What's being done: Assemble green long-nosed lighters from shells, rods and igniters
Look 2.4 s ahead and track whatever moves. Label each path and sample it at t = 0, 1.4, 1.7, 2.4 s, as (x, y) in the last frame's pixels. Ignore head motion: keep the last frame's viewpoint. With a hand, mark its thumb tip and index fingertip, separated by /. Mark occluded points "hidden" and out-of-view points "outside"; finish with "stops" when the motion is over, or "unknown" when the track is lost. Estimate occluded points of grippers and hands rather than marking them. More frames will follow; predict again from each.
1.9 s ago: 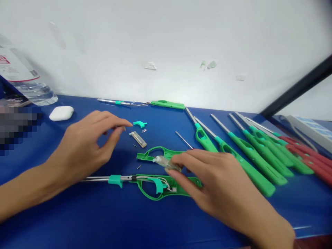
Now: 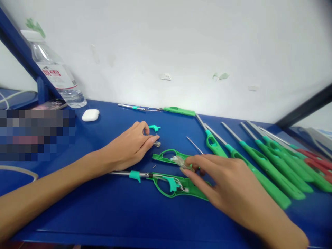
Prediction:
clear fuel tank with white valve: (183, 163) (215, 134) (194, 147) (185, 167)
left hand: (156, 138)/(155, 144) (140, 132)/(140, 135) (148, 130)/(151, 132) (163, 160)/(170, 164)
right hand: (186, 168)/(185, 170) (214, 142)/(213, 143) (197, 154)/(194, 148) (182, 171)/(183, 167)

